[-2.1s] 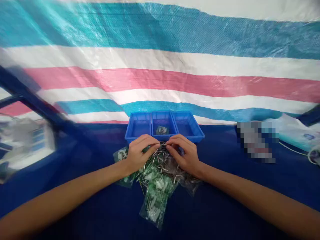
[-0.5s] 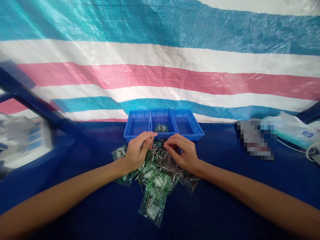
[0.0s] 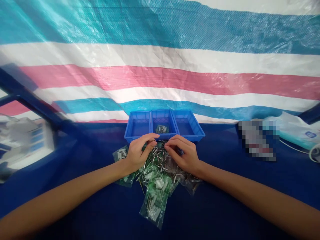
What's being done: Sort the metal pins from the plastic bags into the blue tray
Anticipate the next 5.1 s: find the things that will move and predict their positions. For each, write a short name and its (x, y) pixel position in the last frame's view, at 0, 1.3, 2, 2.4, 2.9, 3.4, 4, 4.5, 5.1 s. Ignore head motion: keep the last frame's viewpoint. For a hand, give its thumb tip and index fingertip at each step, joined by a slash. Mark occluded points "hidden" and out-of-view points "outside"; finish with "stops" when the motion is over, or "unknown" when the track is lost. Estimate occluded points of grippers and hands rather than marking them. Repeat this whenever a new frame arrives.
left hand: (155, 142)/(160, 136) (162, 147)/(164, 141) (159, 146)/(163, 144) (156, 144)/(162, 143) (159, 144)/(162, 141) (161, 146)/(162, 143) (160, 146)/(161, 144) (154, 142)/(161, 138) (163, 148)/(162, 144)
right hand: (168, 147)/(166, 149) (167, 148)/(165, 149) (165, 147)/(165, 152) (167, 147)/(168, 154) (168, 148)/(164, 143) (166, 147)/(163, 146) stops

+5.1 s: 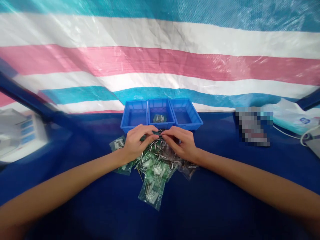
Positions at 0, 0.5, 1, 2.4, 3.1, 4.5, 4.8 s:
left hand: (159, 136)/(158, 133) (156, 135)/(156, 133) (146, 135)/(148, 132) (155, 137)/(160, 134) (153, 135)/(154, 135) (162, 142)/(157, 135) (158, 137)/(156, 136)

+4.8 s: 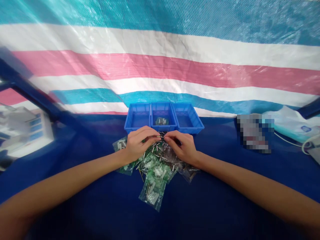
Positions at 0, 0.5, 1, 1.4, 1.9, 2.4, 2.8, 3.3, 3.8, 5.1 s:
left hand: (161, 138)/(159, 136) (154, 136)/(155, 131) (162, 140)/(160, 139) (162, 141)/(160, 139) (162, 138)/(160, 137) (157, 136)/(158, 134) (161, 139)/(161, 139) stops
right hand: (165, 138)/(164, 139) (165, 139)/(164, 142) (165, 141)/(162, 137) (164, 141)/(162, 140) (166, 139)/(164, 140) (166, 140)/(164, 142) (168, 138)/(165, 137) (168, 139)/(166, 138) (168, 139)/(167, 139) (178, 164)/(166, 167)

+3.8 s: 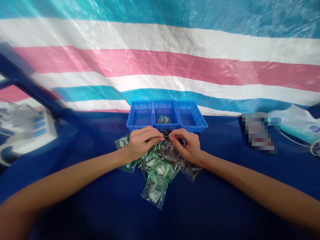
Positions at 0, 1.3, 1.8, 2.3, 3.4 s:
right hand: (171, 137)/(169, 138) (182, 163)/(170, 166) unknown

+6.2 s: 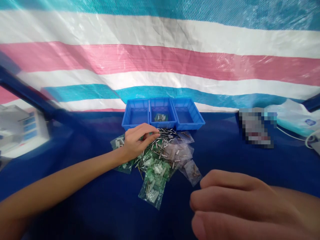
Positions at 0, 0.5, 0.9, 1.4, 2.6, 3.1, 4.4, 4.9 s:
left hand: (159, 135)/(158, 133) (158, 135)/(158, 133) (158, 135)/(157, 133) (158, 134)/(158, 133) (158, 134)/(158, 133) (155, 134)/(157, 131) (150, 124)/(155, 123) (152, 126)/(157, 126)

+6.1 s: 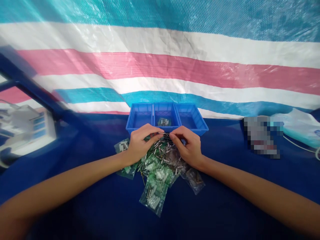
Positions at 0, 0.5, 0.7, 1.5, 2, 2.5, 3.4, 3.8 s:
right hand: (171, 135)/(170, 138) (172, 135)/(171, 139) (174, 135)/(172, 142) (173, 136)/(170, 138) (172, 136)/(170, 135) (172, 136)/(169, 136) (174, 134)/(174, 145) (174, 134)/(173, 144)

